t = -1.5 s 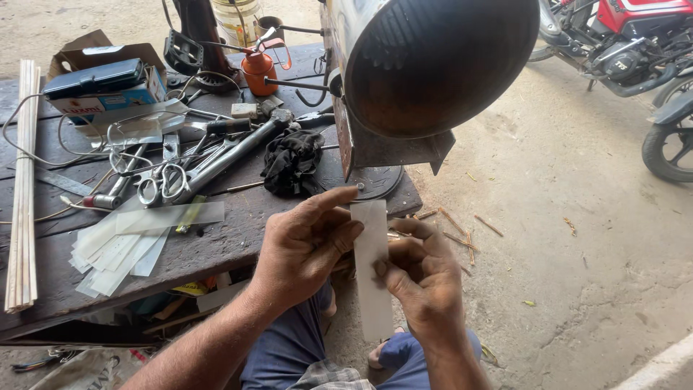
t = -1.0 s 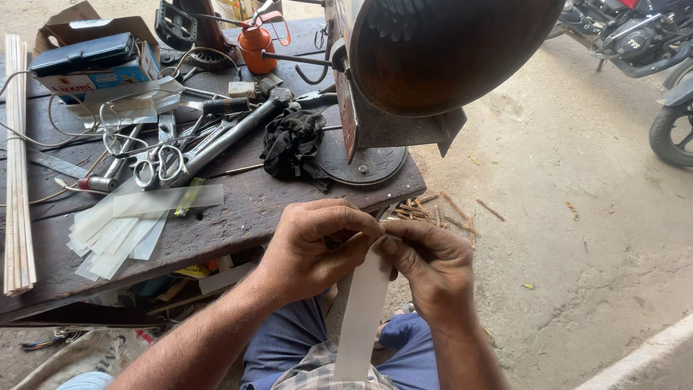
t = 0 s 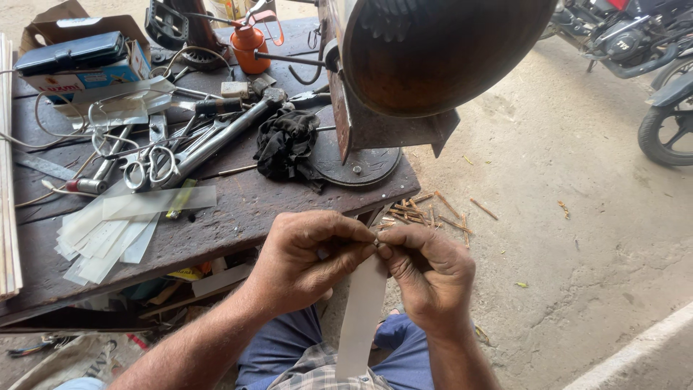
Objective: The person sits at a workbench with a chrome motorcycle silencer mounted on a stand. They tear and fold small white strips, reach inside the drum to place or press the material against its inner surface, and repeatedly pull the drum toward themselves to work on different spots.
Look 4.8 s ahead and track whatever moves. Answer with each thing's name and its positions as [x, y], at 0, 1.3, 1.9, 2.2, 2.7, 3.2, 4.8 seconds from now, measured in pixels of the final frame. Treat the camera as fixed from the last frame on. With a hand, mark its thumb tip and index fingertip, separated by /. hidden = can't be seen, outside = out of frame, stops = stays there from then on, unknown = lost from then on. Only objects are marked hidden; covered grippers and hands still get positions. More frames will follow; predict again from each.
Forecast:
chrome metal drum: [435, 48] [435, 48] [435, 48] [435, 48] [435, 48] [435, 48] outside
rusty swivel stand with rollers: [384, 130] [384, 130] [384, 130] [384, 130] [384, 130] [384, 130] [405, 109]
translucent white plastic strip: [363, 307] [318, 295] [337, 292] [327, 220] [369, 257] [357, 210] hidden
left hand: [366, 254]/[370, 240] [354, 263]/[360, 259] [362, 258]/[355, 257] [338, 225]/[334, 217] [352, 241]/[351, 229] [338, 196]/[350, 198] outside
right hand: [387, 249]/[385, 238] [365, 269]/[368, 263] [378, 255]/[375, 252] [383, 238]/[380, 239] [372, 242]/[367, 231] [353, 237]/[370, 195] outside

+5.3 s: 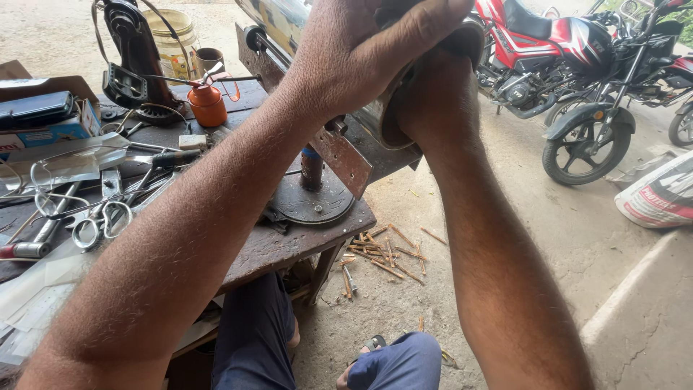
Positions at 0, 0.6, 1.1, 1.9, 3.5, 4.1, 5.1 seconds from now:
chrome metal drum: [379, 60] [378, 59] [388, 57] [398, 74] [511, 78] [472, 75] [458, 71]
rusty swivel stand with rollers: [344, 157] [346, 155] [345, 155] [345, 158] [424, 189] [385, 174] [386, 173]
left hand: [435, 24]/outside [448, 25]/outside [413, 86]/[439, 13] [428, 69]/[469, 5] [594, 70]/outside [521, 60]/outside [490, 75]/outside
right hand: [384, 73]/[399, 52] [388, 76]/[396, 56] [410, 108]/[409, 93] [397, 74]/[392, 78] [508, 78]/[501, 78] [480, 76]/[476, 77] [506, 144]/[516, 131]

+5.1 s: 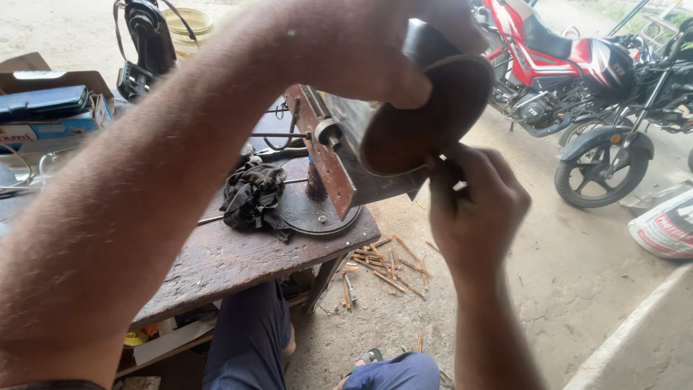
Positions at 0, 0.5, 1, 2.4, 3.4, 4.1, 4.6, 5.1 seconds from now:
chrome metal drum: [406, 92] [405, 91] [404, 90] [345, 30] [293, 59] [300, 36] [281, 36] [375, 50]
rusty swivel stand with rollers: [344, 173] [345, 175] [345, 176] [316, 118] [278, 166] [269, 138] [270, 97] [365, 147]
right hand: [436, 155]/[443, 145] [404, 101]/[406, 113] [399, 87]/[403, 95] [482, 78]/[487, 76] [320, 18]/outside [240, 76]/[275, 11] [226, 50]/[275, 40] [135, 42]/[166, 0]

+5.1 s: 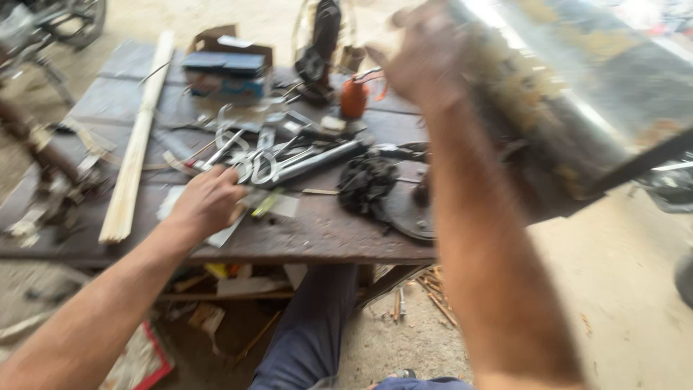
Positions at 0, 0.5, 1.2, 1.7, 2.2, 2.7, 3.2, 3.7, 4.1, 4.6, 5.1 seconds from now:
chrome metal drum: [568, 81] [622, 108] [636, 118] [636, 154] stops
rusty swivel stand with rollers: [520, 173] [496, 143] [491, 186] [506, 210] stops
translucent white plastic strip: [265, 202] [283, 164] [437, 258] [455, 285] [444, 339] [448, 358] [440, 356] [438, 363] [422, 349] [424, 332] [408, 350]
left hand: [241, 206]/[243, 197] [275, 179]/[268, 179] [441, 269]/[442, 272] [461, 292]/[452, 299] [521, 295]/[533, 281] [506, 308]/[515, 301] [503, 313]/[514, 295] [510, 316]/[517, 301] [492, 317]/[495, 304] [481, 307]/[474, 303] [482, 335]/[470, 319]
right hand: [352, 36]/[385, 5] [532, 204]/[625, 186] [493, 236]/[548, 180] [551, 269]/[560, 241] [526, 306]/[530, 284] [520, 320]/[517, 296] [515, 321]/[525, 303] [513, 322]/[520, 308] [509, 314]/[505, 308] [500, 314]/[496, 302] [479, 329]/[485, 326]

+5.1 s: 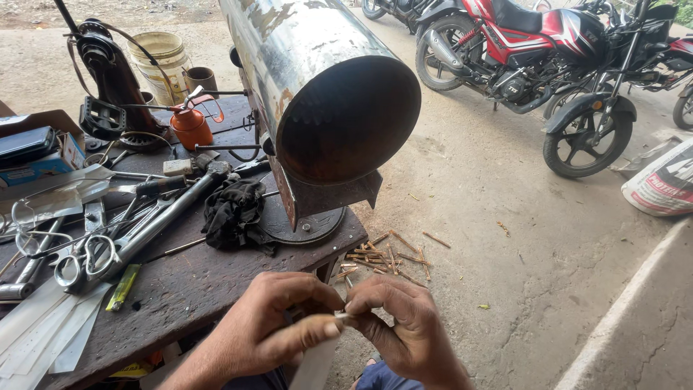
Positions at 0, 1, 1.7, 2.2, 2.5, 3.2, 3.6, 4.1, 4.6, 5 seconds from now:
translucent white plastic strip: [318, 360] [371, 286] [358, 343] [352, 370] [347, 364] [341, 371] [318, 385] [316, 387] [311, 379] [345, 298]
left hand: [339, 327]/[336, 312] [374, 366]/[380, 341] [351, 311]/[360, 299] [351, 324]/[356, 298] [351, 325]/[356, 308] [355, 323]/[354, 312] [347, 310]/[338, 308] [346, 334]/[344, 332] [346, 332]/[334, 332] [331, 304]/[328, 298]
right hand: [346, 317]/[350, 311] [381, 280]/[376, 262] [375, 314]/[369, 293] [374, 322]/[374, 304] [373, 322]/[373, 306] [369, 317]/[365, 309] [364, 309]/[363, 309] [352, 336]/[352, 327] [354, 326]/[352, 321] [370, 298]/[363, 286]

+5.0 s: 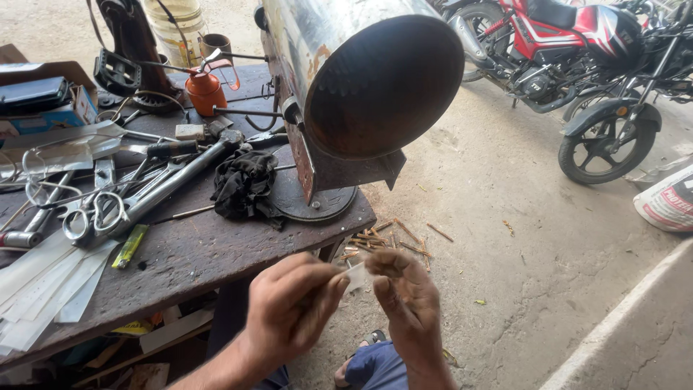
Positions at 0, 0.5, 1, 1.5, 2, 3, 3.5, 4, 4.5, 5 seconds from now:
chrome metal drum: [364, 67] [364, 67] [364, 67] [364, 67] [364, 67] [364, 67] [364, 67] [387, 47] [387, 42] [382, 41]
translucent white plastic strip: [355, 277] [345, 274] [324, 273] [377, 209] [390, 235] [374, 250] [425, 226] [433, 76] hidden hidden
left hand: [342, 281]/[339, 275] [337, 284]/[336, 277] [309, 258]/[317, 261] [342, 230]/[349, 189] [346, 153]/[337, 114] [348, 153]/[335, 141] [364, 182]/[354, 137] [389, 76]/outside [403, 52]/[412, 7] [394, 50]/outside
right hand: [379, 280]/[373, 267] [351, 286]/[351, 269] [334, 293]/[328, 259] [378, 244]/[380, 216] [389, 259]/[398, 230] [376, 273]/[384, 239] [424, 250]/[441, 216] [441, 92]/[442, 80] [415, 56]/[423, 46] [408, 58]/[439, 28]

